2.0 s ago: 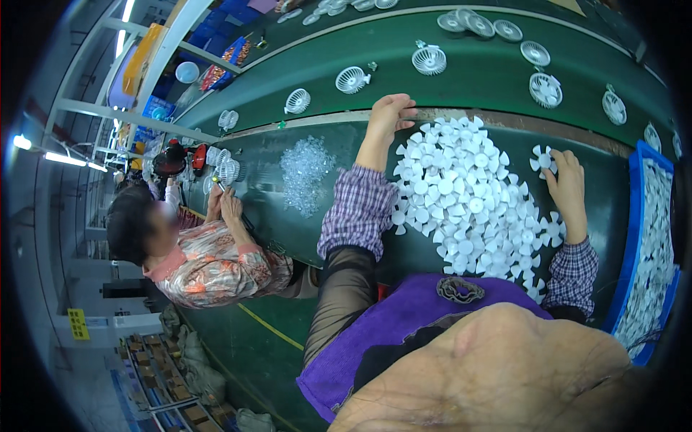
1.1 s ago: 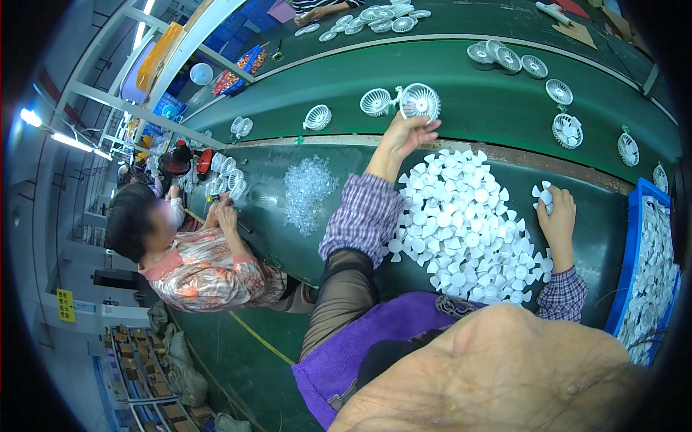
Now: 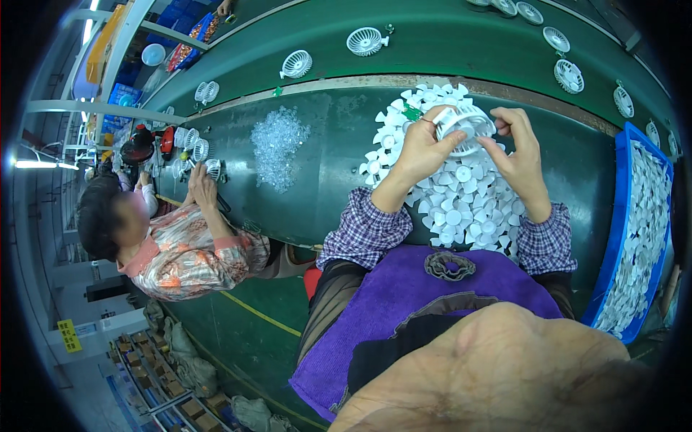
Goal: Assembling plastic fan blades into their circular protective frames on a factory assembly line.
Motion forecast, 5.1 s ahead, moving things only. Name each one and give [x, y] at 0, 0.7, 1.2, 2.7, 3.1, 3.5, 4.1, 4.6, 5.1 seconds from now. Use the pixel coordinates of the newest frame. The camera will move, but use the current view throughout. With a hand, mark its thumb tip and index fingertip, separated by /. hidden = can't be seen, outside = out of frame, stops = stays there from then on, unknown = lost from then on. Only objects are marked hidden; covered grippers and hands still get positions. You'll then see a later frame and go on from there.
white round fan guard: [465, 127] [533, 79] [601, 77] stops
white round fan guard: [365, 41] [365, 41] [365, 41] [415, 118] [437, 127] [428, 128] [459, 122] [454, 141] [486, 113]
white plastic fan blade: [468, 132] [515, 86] [536, 59] hidden hidden hidden hidden hidden hidden
white plastic fan blade: hidden hidden hidden [545, 198] [545, 163] [530, 144] [466, 131] [460, 147] [487, 116]
left hand: [465, 135]/[460, 114] [452, 133]/[451, 119] [382, 39]/[368, 37] [377, 125]/[379, 114] [400, 131]/[402, 119] [397, 134]/[396, 120] [445, 146]/[444, 115] [458, 150]/[452, 131] [457, 133]/[450, 109]
right hand: [485, 140]/[494, 112] [528, 105]/[530, 95] [520, 121]/[523, 120] [553, 192]/[556, 184] [548, 173]/[546, 160] [546, 154]/[548, 141] [475, 146]/[478, 122] [479, 152]/[485, 127] [496, 123]/[494, 112]

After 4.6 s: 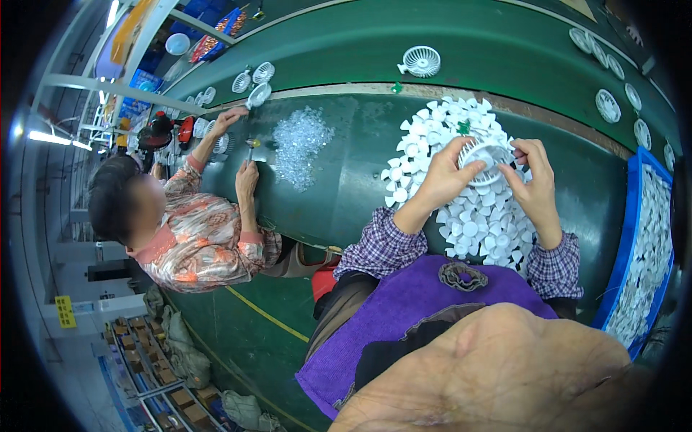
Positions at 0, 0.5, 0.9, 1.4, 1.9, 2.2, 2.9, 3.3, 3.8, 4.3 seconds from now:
white round fan guard: [484, 160] [513, 133] [582, 109] stops
white round fan guard: [421, 62] [421, 62] [421, 62] [435, 74] [403, 133] [427, 156] [450, 144] [496, 133] [497, 160] [536, 135]
white plastic fan blade: [486, 163] [512, 135] hidden hidden hidden hidden hidden hidden hidden hidden
white plastic fan blade: hidden hidden hidden hidden hidden [544, 143] [547, 151] [487, 142] [489, 162] [518, 135]
left hand: [483, 166]/[478, 146] [483, 150]/[477, 126] [448, 76]/[440, 73] [408, 84]/[409, 79] [403, 138]/[410, 133] [437, 140]/[441, 131] [447, 134]/[451, 130] [471, 155]/[476, 125] [486, 163]/[484, 142] [480, 167]/[481, 149]
right hand: [503, 170]/[511, 147] [519, 142]/[517, 131] [553, 131]/[551, 136] [541, 137]/[541, 133] [512, 156]/[500, 137] [539, 144]/[541, 135] [550, 159]/[553, 144] [496, 158]/[500, 137] [501, 167]/[506, 140] [528, 140]/[527, 132]

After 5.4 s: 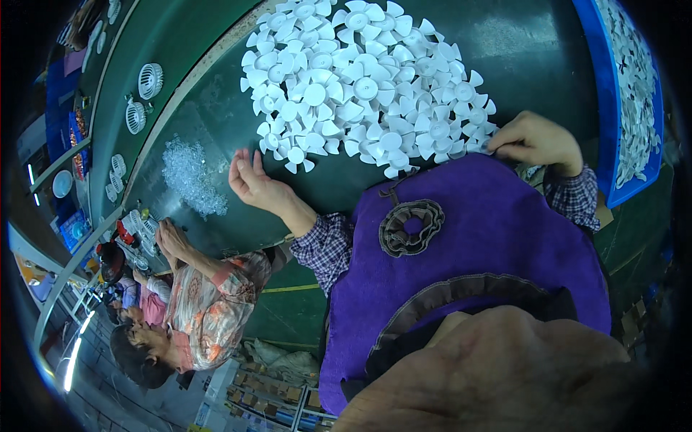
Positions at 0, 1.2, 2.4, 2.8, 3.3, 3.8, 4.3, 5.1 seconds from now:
white round fan guard: [150, 80] [150, 80] [238, 121] [290, 109] [300, 142] [320, 112] outside outside
white plastic fan blade: hidden [442, 14] [448, 1] [332, 65] [334, 69] [357, 43] hidden hidden
left hand: [238, 165]/[237, 160] [199, 95]/[201, 94] [245, 98]/[238, 84] [322, 93]/[291, 52] [333, 74]/[301, 54] [349, 67]/[318, 42] [240, 140]/[241, 135] [256, 125]/[257, 123]
right hand: [503, 150]/[494, 146] [442, 19]/[441, 8] [457, 9]/outside [355, 73]/[335, 45] [369, 57]/[348, 27] [376, 30]/[359, 14] outside [489, 31]/[477, 6]

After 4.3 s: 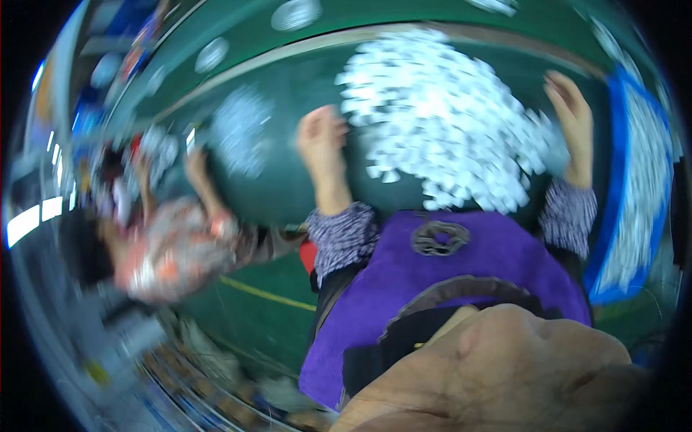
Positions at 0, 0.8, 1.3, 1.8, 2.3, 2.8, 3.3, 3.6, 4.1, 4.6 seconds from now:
white round fan guard: [296, 13] [296, 13] [296, 13] [296, 13] outside [349, 76] [412, 108] [438, 111] [455, 112] [488, 17]
white plastic fan blade: hidden [545, 131] [555, 101] [538, 92] [540, 92] [509, 76] [436, 91] [454, 97] [468, 104] hidden
left hand: [327, 112]/[328, 110] [340, 112]/[341, 112] [345, 106]/[346, 106] [324, 25]/[320, 28] [351, 14]/[352, 13] [382, 83]/[376, 67] [439, 102]/[421, 73] [447, 106]/[433, 85] [463, 114]/[454, 89] [387, 81]/[385, 77]
right hand: [551, 91]/[550, 76] [548, 138]/[548, 115] [569, 106]/[573, 90] [540, 97]/[546, 85] [541, 97]/[547, 90] [511, 89]/[516, 69] [444, 106]/[441, 81] [470, 107]/[474, 80] [476, 111]/[474, 94] [529, 55]/[527, 46]

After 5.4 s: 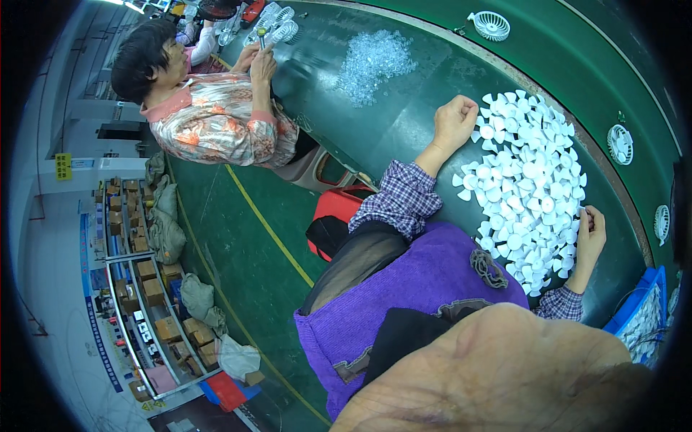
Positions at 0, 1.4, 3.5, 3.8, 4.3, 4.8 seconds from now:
white round fan guard: [491, 25] [491, 25] [484, 77] [490, 117] [542, 136] [537, 158]
white plastic fan blade: [584, 217] [611, 191] [596, 191] [610, 192] [541, 143] [550, 163]
left hand: [474, 109]/[472, 109] [468, 108]/[466, 108] [495, 87]/[503, 81] [501, 114]/[503, 104] [539, 155]/[542, 128] [542, 170]/[546, 148]
right hand: [585, 213]/[587, 208] [618, 198]/[628, 186] [597, 199]/[605, 187] [610, 196]/[619, 185] [541, 157]/[551, 136] [553, 173]/[561, 147]

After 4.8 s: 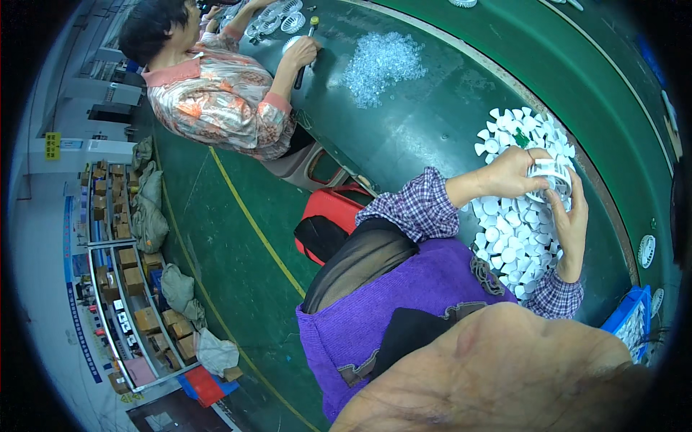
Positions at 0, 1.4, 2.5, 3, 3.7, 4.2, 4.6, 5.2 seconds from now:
white round fan guard: [549, 179] [646, 207] stops
white round fan guard: hidden [505, 17] [505, 17] [521, 28] [517, 110] [566, 164] [543, 172] [559, 181]
white plastic fan blade: hidden [577, 199] [590, 234] [593, 239] [595, 234] [547, 173] [546, 170] [552, 190]
left hand: [544, 189]/[549, 169] [474, 114]/[471, 113] [486, 65]/[484, 64] [512, 31]/[501, 28] [518, 112]/[521, 106] [519, 161]/[531, 135] [541, 179]/[542, 154] [541, 186]/[540, 163]
right hand: [553, 193]/[563, 169] [577, 202]/[582, 194] [591, 237]/[599, 233] [589, 242]/[599, 239] [592, 236]/[601, 234] [546, 191]/[560, 173] [542, 181]/[551, 162] [551, 196]/[561, 185]

